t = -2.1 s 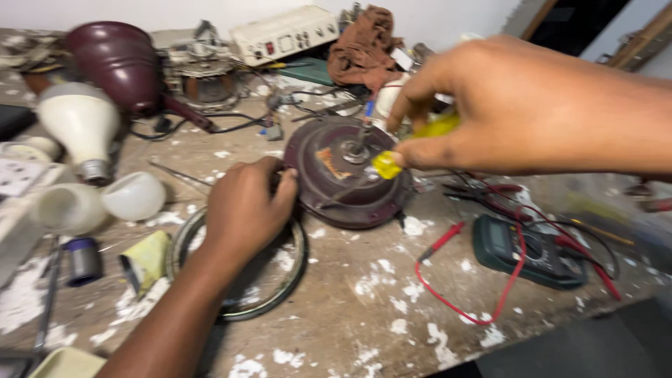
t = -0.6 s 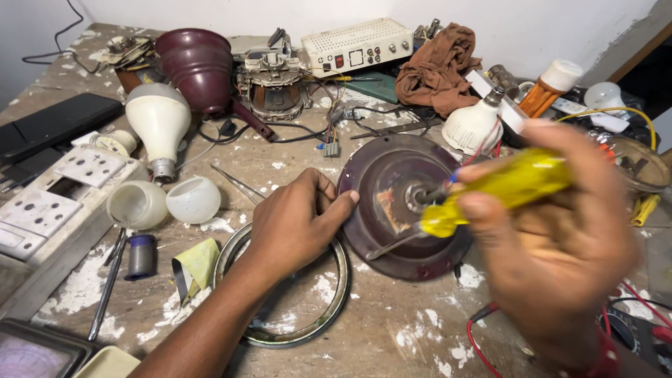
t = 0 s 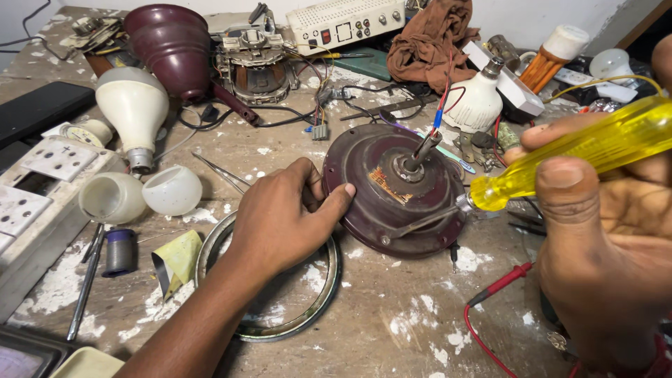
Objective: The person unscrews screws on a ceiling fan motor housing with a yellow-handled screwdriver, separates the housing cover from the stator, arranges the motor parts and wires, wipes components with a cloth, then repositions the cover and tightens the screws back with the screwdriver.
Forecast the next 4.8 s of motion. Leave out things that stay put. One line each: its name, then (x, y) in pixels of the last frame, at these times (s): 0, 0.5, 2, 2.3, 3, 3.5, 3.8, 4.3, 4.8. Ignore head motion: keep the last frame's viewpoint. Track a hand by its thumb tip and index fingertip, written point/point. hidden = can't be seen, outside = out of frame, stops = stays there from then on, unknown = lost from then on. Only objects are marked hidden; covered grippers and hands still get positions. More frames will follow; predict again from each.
yellow-handled screwdriver: (514, 183) (503, 191) (507, 186) (488, 231) (477, 229) (483, 265) (499, 265) (506, 237) (472, 257)
maroon fan motor housing cover: (396, 187) (390, 189) (388, 192) (389, 192) (391, 193) (362, 194) (361, 194) (384, 191) (383, 197)
left hand: (348, 194)/(310, 203) (370, 223)/(331, 143) (373, 241)/(329, 151) (374, 243)/(333, 151) (370, 241)/(340, 144) (364, 233)/(329, 145) (355, 232)/(324, 149) (373, 230)/(335, 145) (375, 236)/(340, 144)
right hand: (558, 155)/(565, 141) (560, 163)/(547, 152) (528, 171)/(608, 88) (507, 240)/(540, 150) (544, 204)/(500, 151) (467, 248)/(523, 210) (531, 254)/(495, 195) (508, 213)/(585, 253) (511, 251)/(472, 240)

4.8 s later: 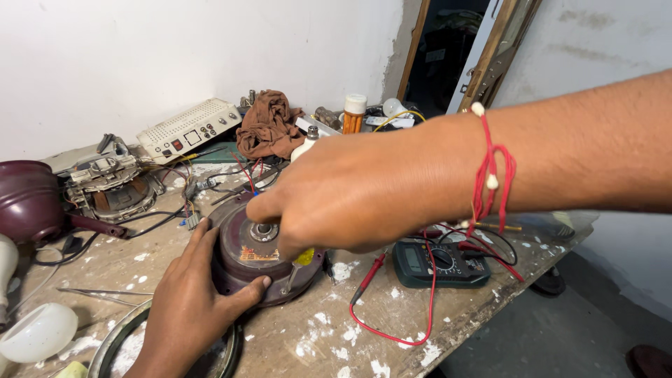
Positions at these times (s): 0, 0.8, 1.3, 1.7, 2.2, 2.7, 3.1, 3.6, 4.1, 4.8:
yellow-handled screwdriver: (302, 258) (335, 233) (318, 233) (323, 224) (331, 222) (333, 219) (329, 217) (331, 216) stops
maroon fan motor housing cover: (262, 250) (271, 238) stops
right hand: (322, 244)/(299, 248) (364, 246)/(327, 216) (322, 255)/(303, 214) (323, 216)/(314, 181) (338, 210)/(331, 186) (332, 216)/(329, 193) (333, 206)/(334, 185) (331, 201)/(344, 183) (331, 190)/(347, 180) (340, 191)/(353, 182)

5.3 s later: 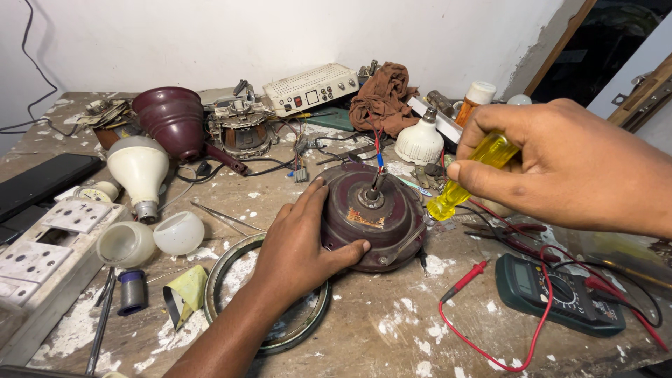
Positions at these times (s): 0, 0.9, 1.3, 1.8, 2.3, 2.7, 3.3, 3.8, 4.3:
yellow-handled screwdriver: (447, 201) (448, 199) (433, 221) (441, 220) (455, 226) (441, 214) (434, 200) (438, 198) (447, 198)
maroon fan motor housing cover: (370, 214) (368, 215) (367, 216) (368, 214) (367, 214) (364, 216) stops
left hand: (364, 252)/(319, 185) (362, 252)/(319, 184) (361, 254)/(319, 182) (361, 252)/(319, 182) (361, 251)/(318, 182) (360, 252)/(317, 184) (353, 256)/(315, 183) stops
right hand: (454, 172)/(470, 169) (453, 176)/(469, 168) (456, 235)/(427, 204) (465, 227)/(425, 174) (471, 234)/(426, 165) (441, 191)/(442, 143) (439, 205)/(439, 137) (421, 226)/(445, 147) (431, 220)/(452, 145)

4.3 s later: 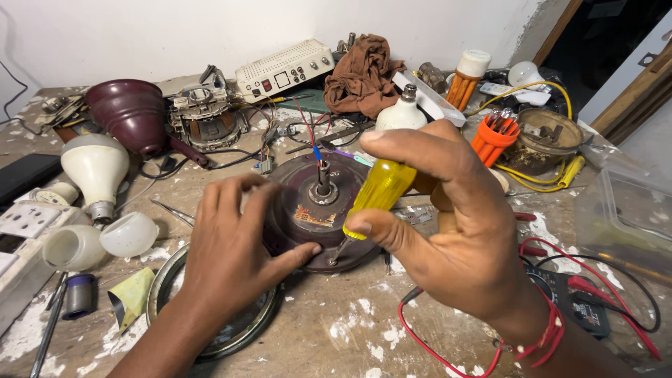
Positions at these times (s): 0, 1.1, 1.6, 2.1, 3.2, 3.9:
yellow-handled screwdriver: (372, 202) (422, 149) (433, 137) (426, 141) stops
left hand: (311, 251)/(278, 186) (319, 264)/(328, 246) (331, 268)/(322, 250) (335, 264)/(319, 251) (328, 270)/(314, 258) (326, 265)/(330, 242)
right hand: (356, 227)/(374, 138) (460, 127)/(488, 61) (474, 117)/(508, 58) (462, 120)/(492, 65) stops

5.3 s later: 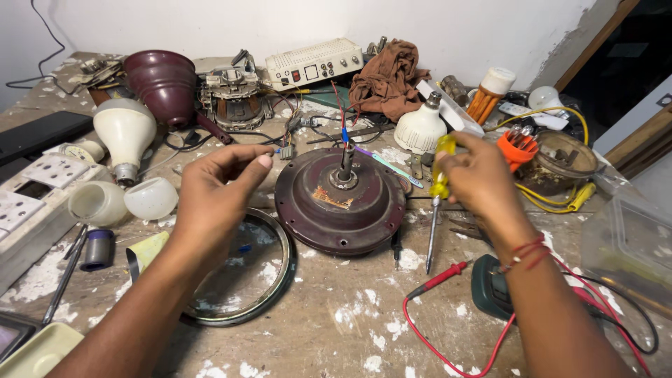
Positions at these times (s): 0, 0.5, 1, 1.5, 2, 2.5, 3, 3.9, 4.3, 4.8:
yellow-handled screwdriver: (439, 191) (422, 212) stops
small metal screw: (273, 153) (271, 153) (305, 190) (296, 207) (325, 200) hidden hidden (218, 167) stops
left hand: (268, 162)/(271, 153) (262, 158)/(268, 149) (296, 197)/(299, 180) (284, 211)/(292, 202) (314, 208)/(316, 201) (149, 124)/(152, 132) (139, 130)/(138, 134) (316, 211)/(279, 156) (314, 258)/(280, 156) (313, 264)/(284, 163)
right hand: (439, 157)/(445, 140) (413, 184)/(423, 165) (313, 212)/(311, 193) (319, 216)/(321, 205) (329, 208)/(331, 197) (245, 188)/(253, 181) (241, 159)/(246, 158) (395, 160)/(393, 150) (390, 188)/(394, 176) (392, 185)/(398, 172)

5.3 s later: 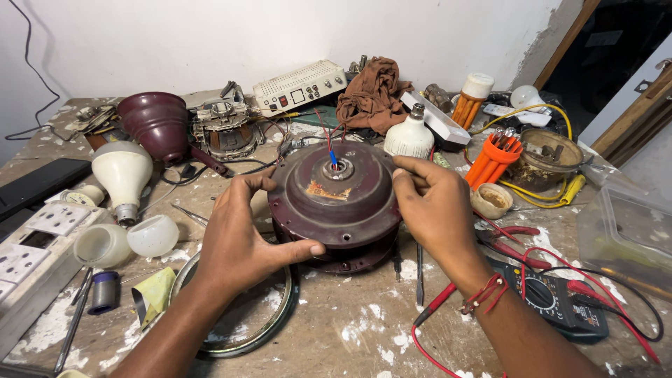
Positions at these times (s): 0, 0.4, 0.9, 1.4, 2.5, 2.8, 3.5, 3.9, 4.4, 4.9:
maroon fan motor housing cover: (336, 189) (330, 159) (332, 102) (211, 87) (315, 60) (377, 18) (357, 100) (358, 115) (349, 125) (340, 118)
copper-wound stator in lower housing: (346, 258) (346, 258) (346, 258) (346, 258) (346, 258) (341, 218) stops
left hand: (319, 253)/(266, 185) (300, 201)/(254, 165) (265, 121)/(279, 142) (140, 109)/(181, 146) (221, 115)/(275, 146) (319, 207)/(302, 197) (311, 220)/(298, 205) (310, 222)/(298, 206) (311, 219)/(297, 207) (306, 215)/(296, 193)
right hand: (398, 173)/(396, 162) (406, 160)/(400, 130) (410, 154)/(421, 97) (359, 184)/(371, 129) (393, 109)/(365, 73) (404, 62)/(406, 42) (406, 111)/(384, 101) (409, 113)/(383, 109) (402, 122)/(378, 117) (393, 145)/(384, 120)

